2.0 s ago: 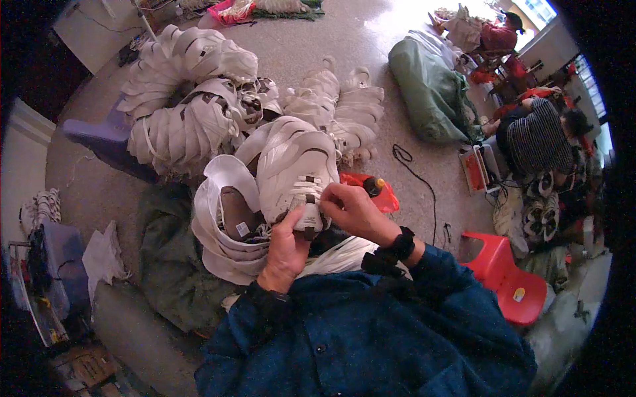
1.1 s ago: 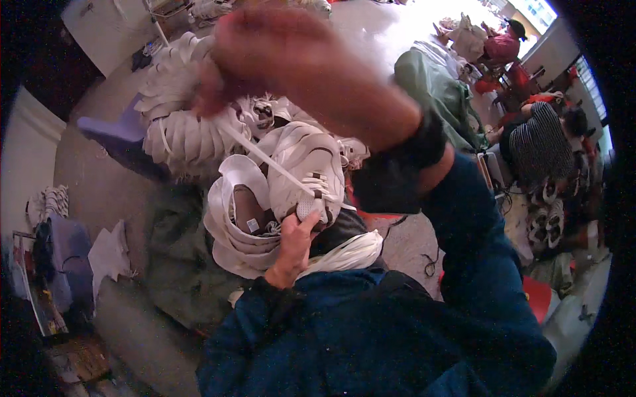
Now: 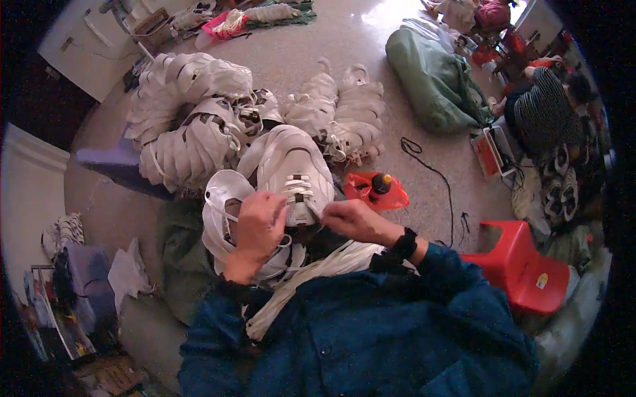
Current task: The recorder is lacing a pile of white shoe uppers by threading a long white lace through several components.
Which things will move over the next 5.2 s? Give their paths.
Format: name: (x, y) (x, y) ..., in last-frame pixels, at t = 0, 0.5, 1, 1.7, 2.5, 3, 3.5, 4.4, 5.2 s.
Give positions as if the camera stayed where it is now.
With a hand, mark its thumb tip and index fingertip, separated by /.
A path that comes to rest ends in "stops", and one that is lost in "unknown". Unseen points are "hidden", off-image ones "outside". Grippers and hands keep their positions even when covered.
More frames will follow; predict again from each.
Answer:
left hand: (284, 208)/(284, 201) (292, 203)/(291, 198) (302, 203)/(298, 194) (297, 198)/(295, 192) (301, 197)/(300, 188) (300, 202)/(303, 196) (292, 207)/(289, 197) (197, 217)/(201, 210) (233, 220)/(232, 221)
right hand: (327, 222)/(328, 221) (310, 201)/(312, 194) (317, 198)/(321, 192) (318, 218)/(326, 206) (315, 197)/(314, 191) (305, 196)/(302, 195) (321, 207)/(321, 202) (362, 202)/(365, 214) (452, 141)/(445, 138)

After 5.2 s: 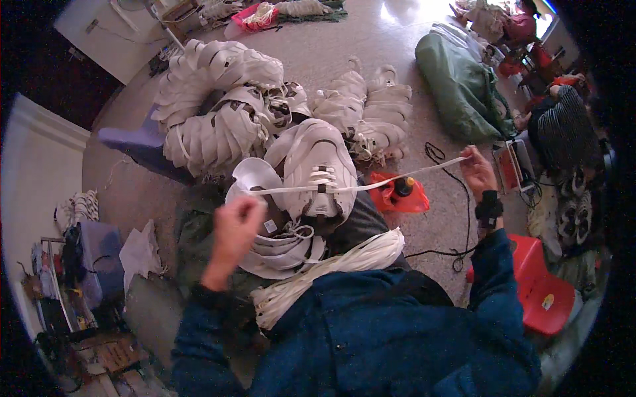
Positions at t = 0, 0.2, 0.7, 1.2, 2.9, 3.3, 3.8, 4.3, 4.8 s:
left hand: (259, 206)/(258, 207) (300, 194)/(298, 194) (308, 187)/(301, 188) (340, 207)/(334, 194) (335, 197)/(337, 190) (291, 218)/(298, 220) (285, 219)/(281, 211) (321, 198)/(323, 191) (284, 264)/(286, 258)
right hand: (476, 149)/(469, 146) (418, 167)/(412, 166) (358, 195)/(358, 199) (350, 193)/(353, 190) (341, 204)/(346, 194) (348, 201)/(348, 184) (349, 187)/(351, 180) (342, 207)/(354, 199) (339, 204)/(344, 190)

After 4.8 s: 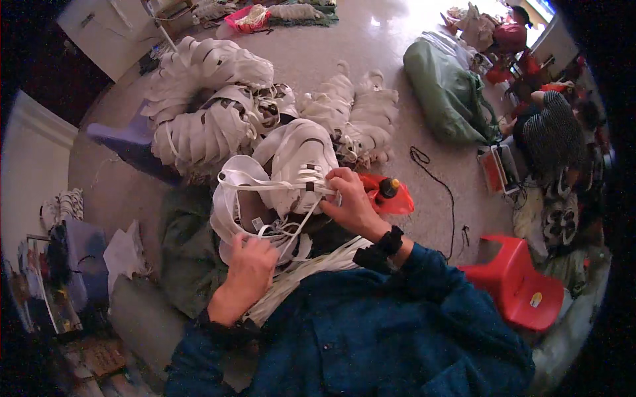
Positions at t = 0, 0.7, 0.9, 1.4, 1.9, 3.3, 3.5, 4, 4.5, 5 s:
long white shoelace: (310, 186) (290, 182) (291, 181) (313, 188) (308, 187) (312, 191) (313, 181) (313, 191) stops
left hand: (270, 263)/(272, 257) (295, 201)/(292, 188) (293, 198)/(291, 191) (294, 196)/(287, 192) (286, 189)/(287, 178) (299, 193)/(297, 186) (321, 209)/(317, 199) (268, 200)/(277, 191) (166, 193)/(168, 188) (286, 199)/(285, 197)
right hand: (325, 203)/(330, 190) (304, 199)/(303, 189) (303, 194)/(304, 186) (394, 216)/(398, 212) (338, 207)/(335, 199) (366, 256)/(363, 251) (351, 271)/(348, 267) (368, 251)/(361, 245) (427, 195)/(423, 200) (443, 165)/(437, 148)

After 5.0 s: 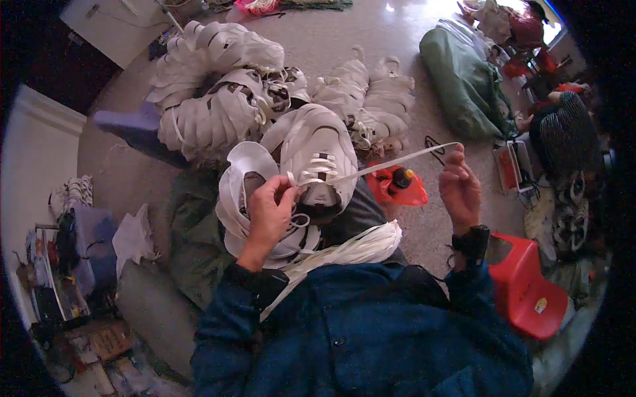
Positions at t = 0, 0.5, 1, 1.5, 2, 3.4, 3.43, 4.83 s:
long white shoelace: (321, 180) (322, 180) (320, 179) (319, 177) (322, 175) (321, 182) (320, 181) (303, 175)
left hand: (296, 188)/(294, 186) (293, 187)/(290, 185) (297, 188)/(296, 186) (337, 212)/(335, 199) (340, 206)/(334, 189) (247, 238)/(245, 236) (250, 237)/(248, 235) (299, 195)/(298, 183)
right hand: (463, 161)/(457, 142) (404, 170)/(395, 171) (371, 184)/(369, 184) (359, 187)/(357, 187) (350, 186)/(351, 182) (352, 209)/(356, 203) (351, 210)/(354, 204) (316, 194)/(312, 182)

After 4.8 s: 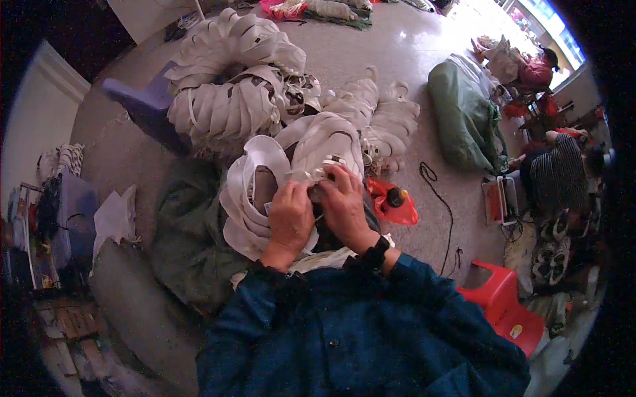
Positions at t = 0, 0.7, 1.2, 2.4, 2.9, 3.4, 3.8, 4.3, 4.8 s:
long white shoelace: (314, 176) (327, 182) stops
left hand: (306, 195)/(308, 183) (308, 189)/(303, 187) (305, 184)/(306, 184) (294, 176)/(292, 175) (306, 193)/(296, 187) (311, 215)/(306, 208) (313, 214)/(310, 207) (295, 215)/(293, 215) (302, 207)/(296, 192)
right hand: (323, 196)/(322, 183) (382, 237)/(383, 232) (350, 212)/(353, 208) (366, 208)/(364, 197) (360, 198)/(362, 187) (352, 213)/(354, 205) (354, 203)/(361, 200) (342, 204)/(353, 198) (361, 201)/(361, 191)

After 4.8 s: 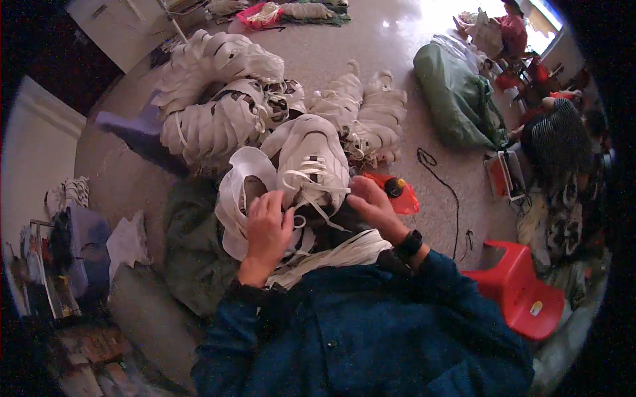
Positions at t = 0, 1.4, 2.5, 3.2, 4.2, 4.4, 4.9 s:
stack of white shoe uppers: (268, 175) (272, 166) (300, 225) (315, 198) (300, 192) (297, 221) (281, 163)
white shoe upper: hidden (311, 161) (291, 186) (242, 163) (251, 129) (286, 149) (320, 164)
left hand: (291, 210)/(283, 197) (291, 194)/(279, 178) (255, 212)/(254, 195) (186, 180)/(189, 173) (208, 161)/(202, 158) (255, 168)/(247, 159) (295, 195)/(286, 185)
right hand: (349, 197)/(349, 186) (333, 165)/(337, 157) (341, 239)/(323, 219) (350, 219)/(344, 204) (333, 192)/(333, 187) (339, 171)/(339, 165) (335, 207)/(349, 171)

